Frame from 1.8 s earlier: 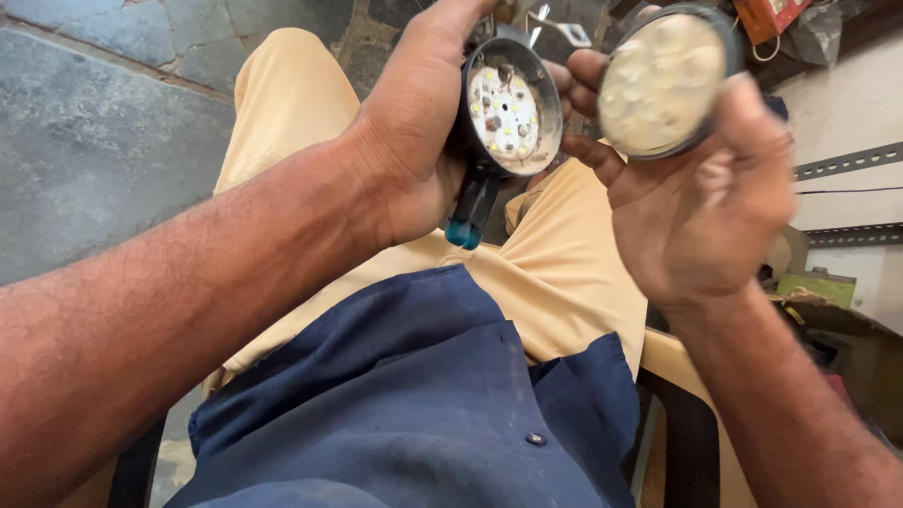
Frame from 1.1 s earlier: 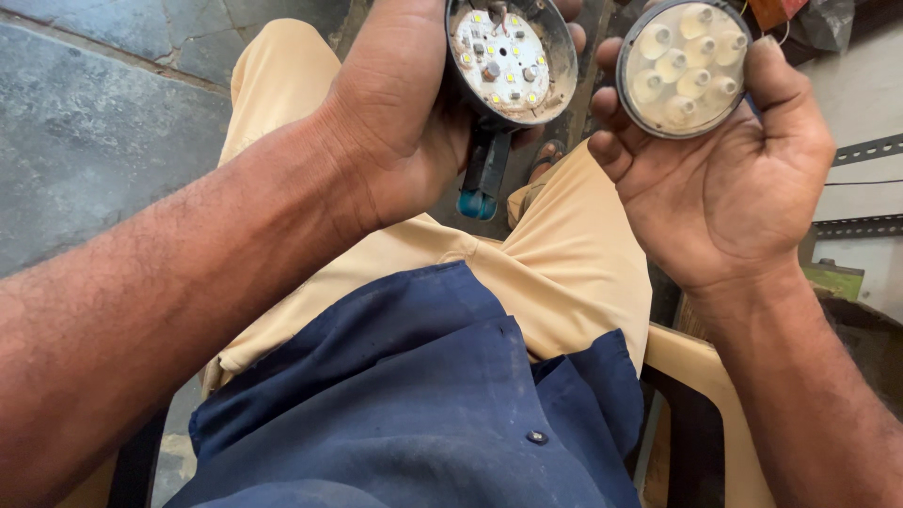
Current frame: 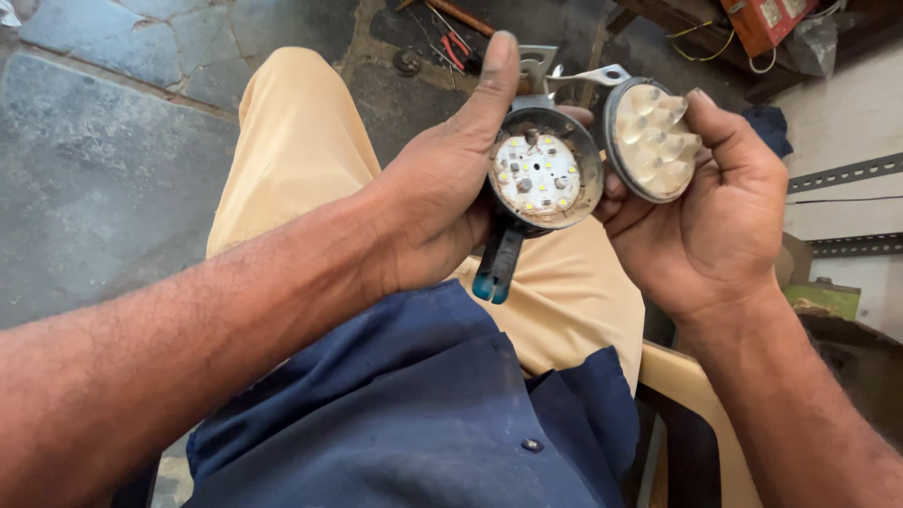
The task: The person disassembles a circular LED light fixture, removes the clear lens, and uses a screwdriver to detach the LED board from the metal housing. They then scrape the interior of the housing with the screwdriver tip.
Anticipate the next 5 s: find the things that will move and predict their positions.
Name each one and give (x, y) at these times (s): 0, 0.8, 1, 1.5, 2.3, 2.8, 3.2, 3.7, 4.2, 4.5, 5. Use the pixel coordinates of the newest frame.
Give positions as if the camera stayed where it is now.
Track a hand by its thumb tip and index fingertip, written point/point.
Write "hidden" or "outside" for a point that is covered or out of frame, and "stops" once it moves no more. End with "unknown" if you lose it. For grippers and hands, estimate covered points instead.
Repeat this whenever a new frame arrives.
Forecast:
round black LED lamp housing with metal bracket: (543, 169) (529, 111) (533, 107) (528, 130) (485, 121) (490, 133) (491, 150) (481, 128) (485, 141) (488, 158) (485, 154)
clear bumpy round lens: (655, 140) (610, 220) (639, 179) (605, 173) (605, 177) (608, 175) (617, 173) (613, 170) (609, 165) (601, 174) (603, 171)
dark lens retaining ring: (648, 140) (606, 221) (636, 178) (605, 173) (605, 177) (608, 175) (617, 173) (613, 170) (609, 165) (601, 174) (603, 171)
black-handled screwdriver with yellow sleeve: (501, 254) (477, 203) (481, 200) (473, 212) (477, 203) (478, 215) (474, 230) (473, 210) (472, 221) (460, 232) (458, 231)
left hand: (497, 26)/(586, 119) outside/(573, 66) outside/(573, 63) outside/(573, 80) outside/(509, 40) outside/(515, 42) outside/(525, 68) outside/(498, 38) outside/(520, 61) (498, 17)/(521, 87) (473, 16)/(504, 64)
right hand: (705, 89)/(640, 107) (628, 181)/(568, 188) (683, 117)/(605, 122) (664, 98)/(575, 110) (656, 117)/(565, 109) (662, 114)/(570, 104) (665, 104)/(583, 110) (650, 114)/(583, 114) (626, 152)/(580, 112) (612, 168)/(571, 121) (611, 177)/(578, 117)

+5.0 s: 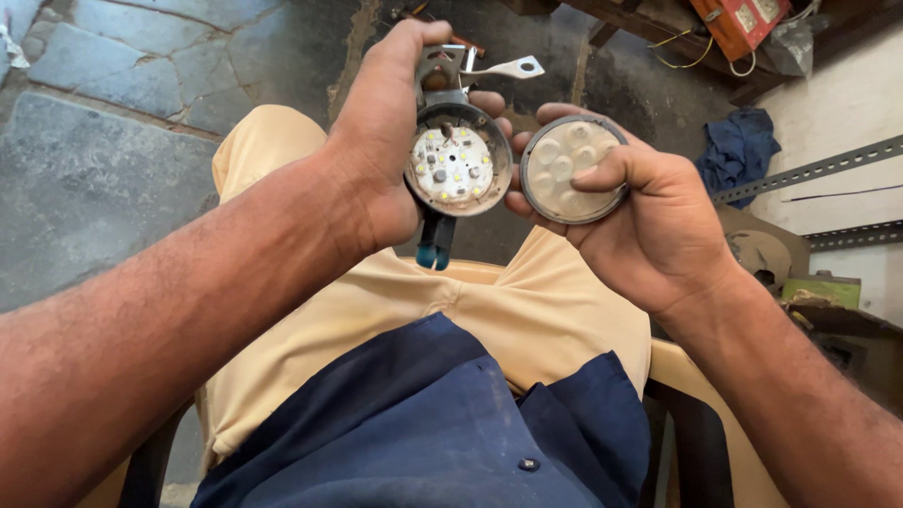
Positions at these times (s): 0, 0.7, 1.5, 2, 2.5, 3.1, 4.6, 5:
round black LED lamp housing with metal bracket: (457, 159) (458, 146) (457, 130) (459, 131) (460, 133) (457, 134) (482, 153) (486, 153)
clear bumpy round lens: (574, 169) (614, 100) (601, 105) (598, 98) (587, 96) (578, 86) (580, 73) (580, 67)
dark lens retaining ring: (574, 169) (609, 100) (597, 105) (595, 100) (580, 102) (572, 95) (576, 80) (574, 75)
black-handled screwdriver with yellow sleeve: (436, 237) (447, 226) (447, 212) (448, 214) (449, 215) (448, 216) (454, 232) (461, 233)
left hand: (433, 26)/(470, 71) outside/(463, 53) outside/(472, 41) outside/(475, 47) outside/(475, 49) outside/(472, 50) (521, 53)/(545, 62) (520, 47)/(552, 65)
right hand: (581, 174)/(547, 118) (733, 46)/(600, 62) (712, 55)/(595, 70) (620, 103)/(581, 71) (601, 116)/(586, 51) (624, 117)/(584, 50) (618, 107)/(622, 18) (619, 94)/(625, 16)

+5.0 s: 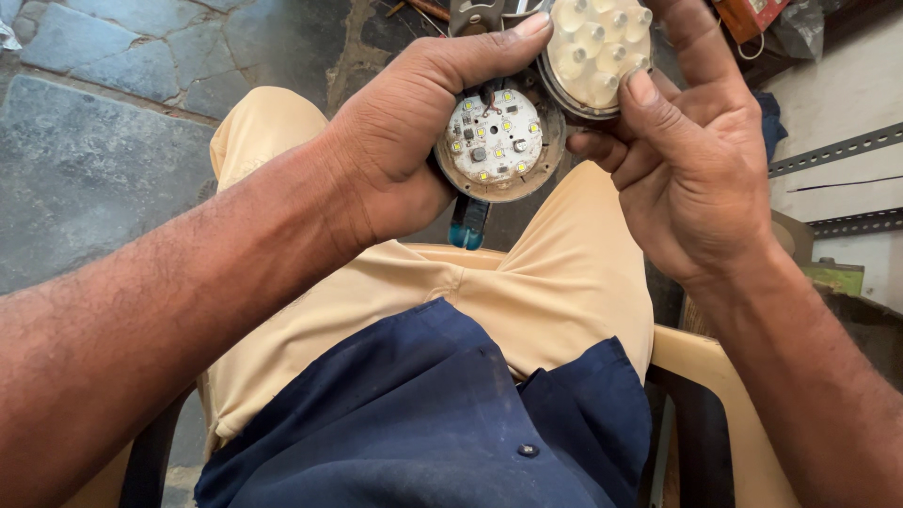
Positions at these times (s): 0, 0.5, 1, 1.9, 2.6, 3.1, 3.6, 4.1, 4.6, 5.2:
clear bumpy round lens: (598, 47) (599, 48) (603, 56) (597, 53) (600, 50) (604, 53) (608, 55) (616, 70) (614, 72) (683, 85)
dark lens retaining ring: (593, 55) (594, 56) (596, 61) (590, 60) (594, 57) (597, 59) (598, 60) (603, 70) (602, 69) (604, 59)
left hand: (537, 23)/(570, 44) (538, 23)/(569, 44) (544, 25)/(567, 44) (538, 35)/(565, 47) (536, 22)/(566, 40) (540, 25)/(566, 39) (548, 30)/(573, 39) (560, 55)/(585, 64) (557, 47)/(588, 69) (549, 37)/(578, 54)
right hand: (640, 75)/outside (638, 77)/outside (578, 126)/(635, 0) (600, 102)/(637, 8) (586, 121)/outside (581, 116)/(638, 5) (602, 104)/(655, 23) (573, 126)/(646, 39) (546, 138)/(626, 21) (725, 43)/(653, 26)

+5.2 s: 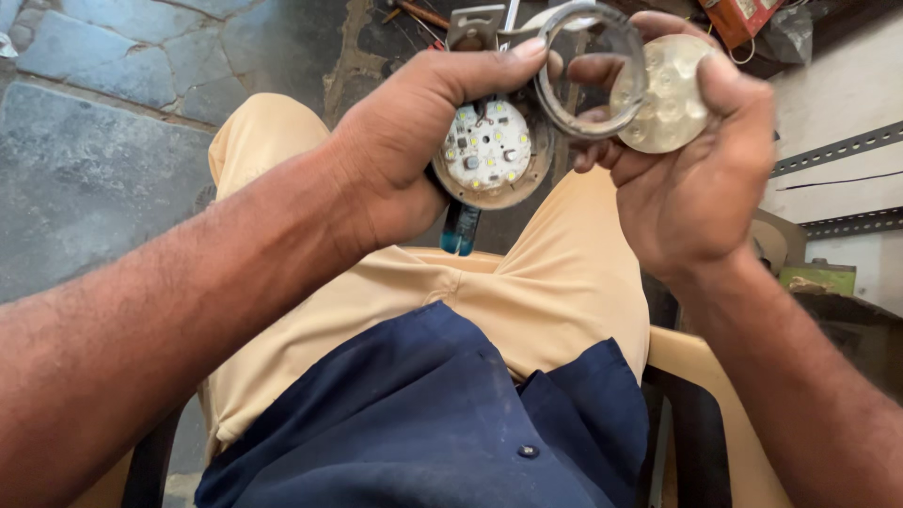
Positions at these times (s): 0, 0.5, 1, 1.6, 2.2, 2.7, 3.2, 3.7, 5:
round black LED lamp housing with metal bracket: (490, 145) (485, 150) (488, 116) (472, 108) (469, 110) (466, 103) (469, 100) (463, 98) (505, 117)
clear bumpy round lens: (666, 95) (651, 112) (826, 73) hidden hidden hidden hidden hidden hidden
dark lens retaining ring: (590, 71) (590, 93) (725, 56) hidden hidden hidden hidden hidden hidden
black-handled screwdriver with yellow sleeve: (460, 226) (452, 231) (464, 205) (457, 202) (455, 202) (453, 200) (455, 197) (450, 191) (634, 115)
left hand: (536, 50)/(564, 65) (533, 42)/(549, 85) outside/(527, 43) outside/(496, 13) outside outside/(489, 0) outside/(487, 14) (428, 1)/(463, 12) (495, 25)/(539, 74)
right hand: (705, 55)/(636, 38) (624, 92)/(597, 78) (821, 30)/(807, 14) outside outside outside outside (700, 22)/outside (578, 113)/(565, 119)

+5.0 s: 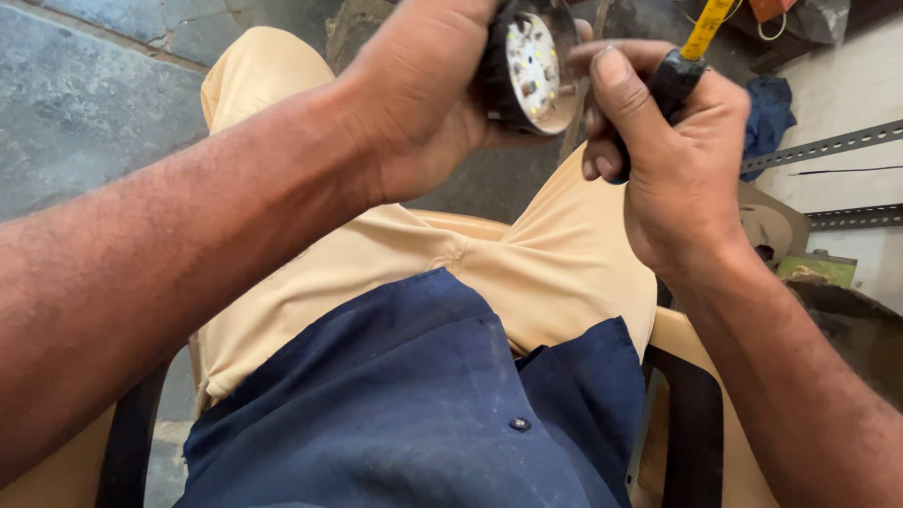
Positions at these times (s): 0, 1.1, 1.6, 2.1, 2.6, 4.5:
round black LED lamp housing with metal bracket: (533, 68) (562, 151) (518, 97) (522, 130) (520, 123) (468, 10)
black-handled screwdriver with yellow sleeve: (677, 76) (655, 97) (574, 161) (554, 194) (541, 204) (652, 69)
left hand: outside/(576, 20) (635, 24)/(631, 115) outside/(575, 42) (570, 14)/(566, 106) outside/(571, 101) outside
right hand: (615, 69)/(598, 76) (590, 92)/(596, 82) (526, 143)/(547, 118) (515, 183)/(553, 163) (510, 168)/(551, 169) (702, 41)/(649, 54)

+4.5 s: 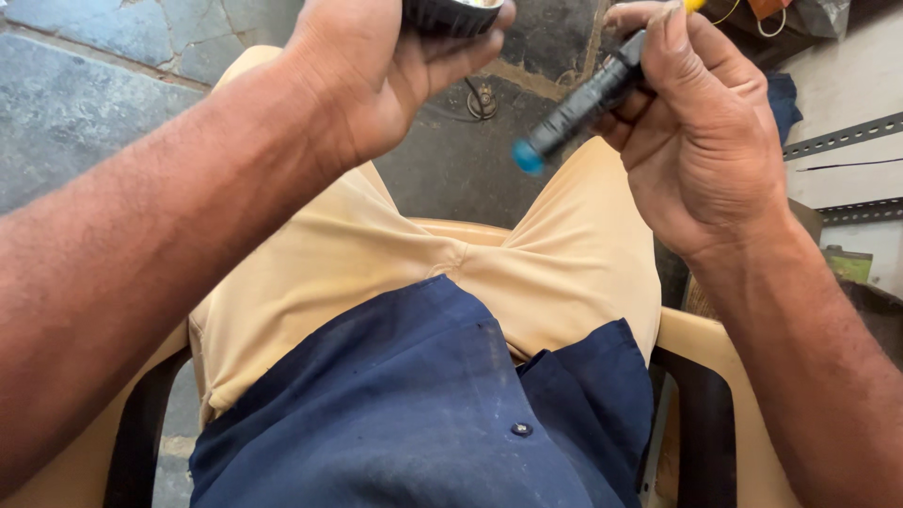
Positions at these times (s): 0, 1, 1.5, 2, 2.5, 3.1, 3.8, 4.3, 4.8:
round black LED lamp housing with metal bracket: (451, 13) (417, 25) (442, 60) (440, 101) (415, 295) (503, 411) (495, 388) (463, 327) (436, 311)
black-handled screwdriver with yellow sleeve: (632, 59) (449, 178) (479, 183) (484, 223) (476, 394) (503, 451) (495, 443) (488, 413) (479, 413)
left hand: outside outside/(442, 18) outside/(447, 43) (363, 4)/(432, 68) (346, 217)/(435, 250) (408, 447)/(521, 303) (437, 358)/(529, 329) (386, 273)/(488, 286) (306, 269)/(470, 279)
right hand: (677, 28)/(629, 45) (457, 223)/(459, 168) (479, 217)/(444, 191) (487, 271)/(451, 235) (501, 451)/(462, 362) (522, 448)/(500, 368) (512, 445)/(516, 441) (500, 443)/(486, 389) (494, 430)/(486, 422)

